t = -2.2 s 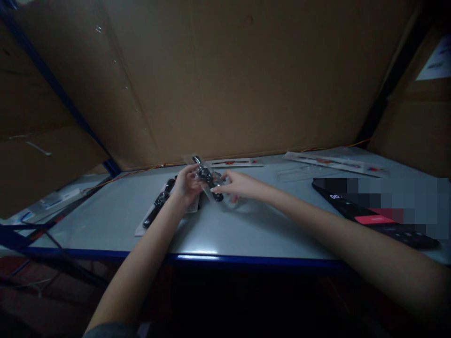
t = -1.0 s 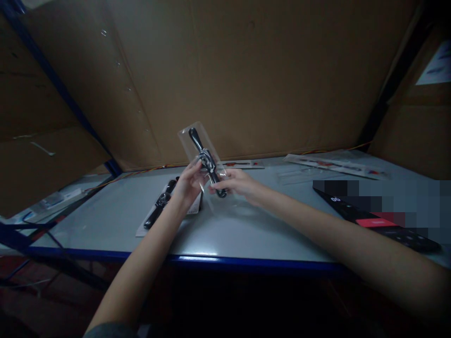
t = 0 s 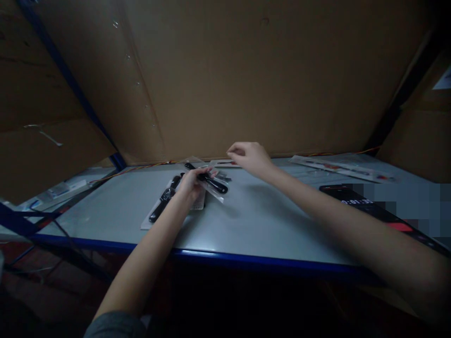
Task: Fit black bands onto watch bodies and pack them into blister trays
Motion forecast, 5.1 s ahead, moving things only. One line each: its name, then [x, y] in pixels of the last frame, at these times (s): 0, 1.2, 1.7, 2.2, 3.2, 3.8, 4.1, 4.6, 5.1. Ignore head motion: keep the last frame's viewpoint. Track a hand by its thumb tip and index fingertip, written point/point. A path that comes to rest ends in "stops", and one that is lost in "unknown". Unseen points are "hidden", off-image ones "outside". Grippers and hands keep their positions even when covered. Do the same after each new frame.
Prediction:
black spokeshave in clear blister tray: [205, 178] [212, 196] [190, 174] [195, 173] [204, 171] [205, 171] [212, 176] [198, 166] [186, 158]
yellow backing card: [236, 163] [246, 147] [270, 215] [288, 245] [245, 212] [220, 204] [223, 192] [217, 189] [191, 154]
left hand: [209, 171]/[209, 164] [225, 193]/[230, 181] [196, 167]/[192, 162] unknown
right hand: [229, 159]/[229, 159] [249, 134]/[258, 139] [261, 194]/[263, 200] [274, 221]/[270, 224] [245, 196]/[243, 199] [223, 199]/[226, 197] [223, 182]/[226, 194] [216, 190]/[218, 190] [240, 159]/[242, 166]

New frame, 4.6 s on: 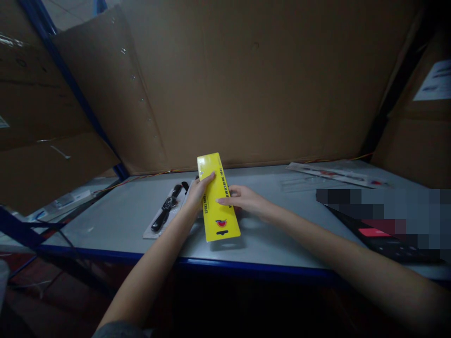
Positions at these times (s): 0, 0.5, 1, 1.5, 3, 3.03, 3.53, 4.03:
black spokeshave in clear blister tray: [199, 175] [187, 168] [168, 201] [164, 203] hidden hidden [159, 200] [159, 200]
yellow backing card: [217, 197] [191, 164] [170, 204] [164, 208] hidden hidden [161, 203] [161, 203]
carded spokeshave blister pack: [197, 199] [197, 199] [197, 199] [197, 199] [192, 187] [192, 186] [195, 190] [197, 194]
black two-handled spokeshave body: hidden hidden hidden hidden [193, 203] [193, 203] [221, 210] [236, 197]
left hand: [216, 175]/[218, 179] [190, 170]/[188, 163] [188, 184]/[175, 183] [180, 188]/[173, 186] [190, 189]/[188, 184] [190, 189]/[188, 184] [196, 199]/[192, 197] [208, 193]/[201, 194]
right hand: [216, 199]/[218, 198] [238, 169]/[240, 175] [237, 178]/[240, 184] [231, 191]/[234, 197] [191, 214]/[194, 202] [191, 214]/[193, 201] [230, 230]/[225, 222] [235, 211]/[240, 214]

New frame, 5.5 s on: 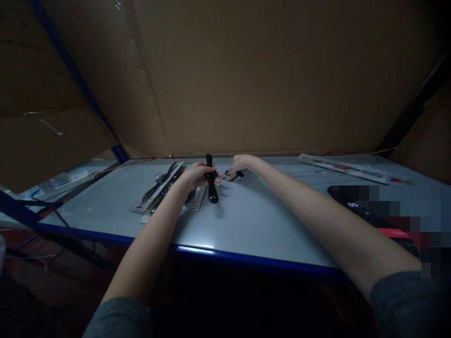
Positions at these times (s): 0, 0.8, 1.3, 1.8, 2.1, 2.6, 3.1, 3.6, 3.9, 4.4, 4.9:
black two-handled spokeshave body: [211, 177] [228, 183] [229, 183] [228, 183] [228, 184] [227, 184] [222, 181] [226, 184] [230, 188] [233, 190] [228, 187]
flat steel blade: hidden [235, 175] [233, 177] [231, 181] [231, 182] [229, 180] [225, 178] [228, 181] [231, 186] hidden hidden
small black cap plate: [240, 175] hidden hidden hidden hidden [243, 172] [241, 172] [243, 167] [238, 180] [238, 182] [233, 183]
left hand: [216, 170]/[218, 167] [226, 167]/[234, 172] [230, 172]/[235, 168] [230, 175]/[231, 172] [231, 177]/[230, 172] [232, 182]/[230, 171] [226, 173]/[225, 169] [228, 174]/[229, 172] [230, 171]/[237, 176] [236, 190]/[239, 178] [231, 187]/[233, 175]

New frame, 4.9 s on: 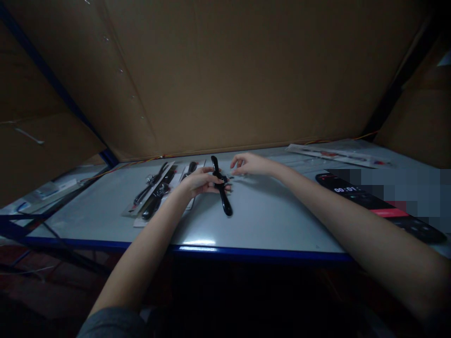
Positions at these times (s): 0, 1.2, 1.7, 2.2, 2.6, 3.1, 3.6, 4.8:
small metal thumbscrew: [232, 176] [219, 175] stops
right hand: [231, 173]/[231, 168] [220, 178]/[219, 175] [222, 180]/[217, 175] [222, 178]/[220, 176] [220, 176]/[224, 177] [222, 176]/[221, 179] [221, 175]/[220, 176] [220, 175]/[222, 175]

